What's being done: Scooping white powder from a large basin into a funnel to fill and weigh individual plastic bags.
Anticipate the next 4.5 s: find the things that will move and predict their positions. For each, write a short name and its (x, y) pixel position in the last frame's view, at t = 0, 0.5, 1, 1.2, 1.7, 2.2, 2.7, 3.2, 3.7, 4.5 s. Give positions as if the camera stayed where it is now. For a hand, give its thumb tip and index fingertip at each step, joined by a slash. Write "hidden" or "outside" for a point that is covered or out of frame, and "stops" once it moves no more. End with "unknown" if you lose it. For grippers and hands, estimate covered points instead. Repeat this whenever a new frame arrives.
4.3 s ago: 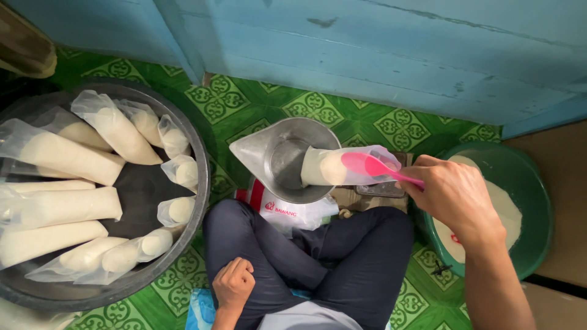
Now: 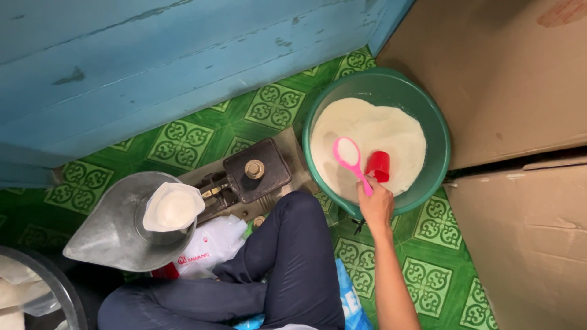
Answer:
pink plastic spoon: (354, 165) (349, 164) (327, 168) (303, 175) (211, 206) (169, 215) (151, 222) (149, 222) (156, 224) (166, 219)
right hand: (360, 183)/(362, 177) (360, 181)/(358, 177) (350, 179)/(350, 181) (333, 183)/(333, 189) (233, 206)/(253, 202) (177, 214)/(199, 191) (159, 220)/(176, 199) (155, 219)/(173, 197) (167, 223)/(171, 202) (182, 224)/(187, 208)

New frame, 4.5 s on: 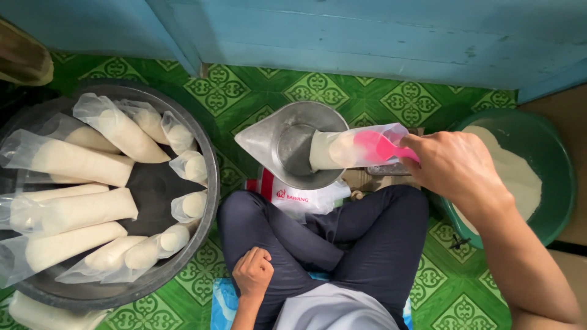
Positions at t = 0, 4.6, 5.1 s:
pink plastic spoon: (384, 148) (476, 189) (473, 188)
right hand: (406, 158)/(411, 147) (478, 207)/(479, 201) (476, 207)/(478, 202)

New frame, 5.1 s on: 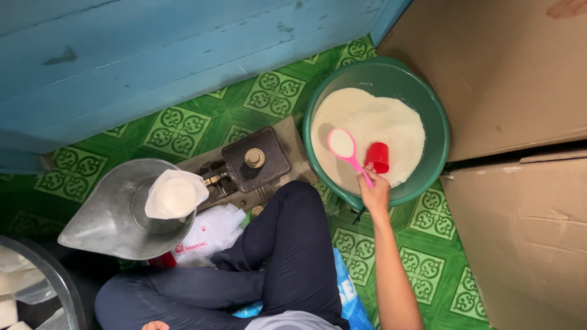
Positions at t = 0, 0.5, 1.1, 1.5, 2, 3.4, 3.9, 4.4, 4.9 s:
pink plastic spoon: (350, 157) (342, 154) (280, 164) (210, 191) (184, 192) (162, 204) (165, 201) (157, 203) (153, 203)
right hand: (360, 175)/(361, 167) (360, 167)/(359, 160) (309, 173)/(307, 162) (235, 192)/(233, 184) (206, 195)/(206, 178) (177, 202)/(177, 183) (183, 203)/(182, 181) (173, 201)/(179, 186) (165, 203)/(175, 187)

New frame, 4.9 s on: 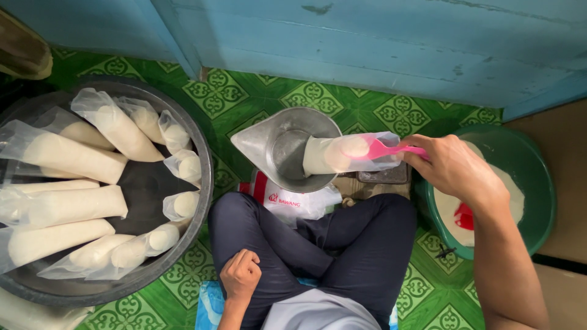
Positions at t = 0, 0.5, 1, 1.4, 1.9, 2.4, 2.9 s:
pink plastic spoon: (380, 149) (381, 149) (380, 150) (385, 151) (388, 153) (382, 153) (426, 158)
right hand: (404, 154)/(401, 147) (406, 153)/(401, 147) (408, 152)/(402, 149) (412, 156)/(407, 147) (407, 161)/(407, 147) (406, 165)/(401, 150) (455, 169)/(446, 161)

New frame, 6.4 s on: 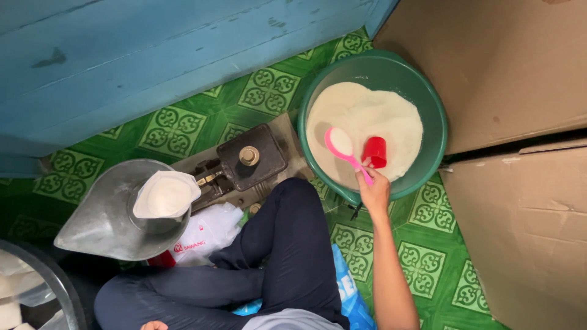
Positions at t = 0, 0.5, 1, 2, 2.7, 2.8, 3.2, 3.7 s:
pink plastic spoon: (349, 157) (351, 157) (347, 150) (197, 191) (149, 201) (152, 200) (150, 203) (145, 209)
right hand: (358, 172)/(358, 167) (358, 173)/(360, 167) (361, 165)/(362, 157) (219, 194)/(218, 183) (162, 201)/(171, 189) (165, 201)/(170, 185) (167, 204)/(162, 187) (160, 205)/(158, 193)

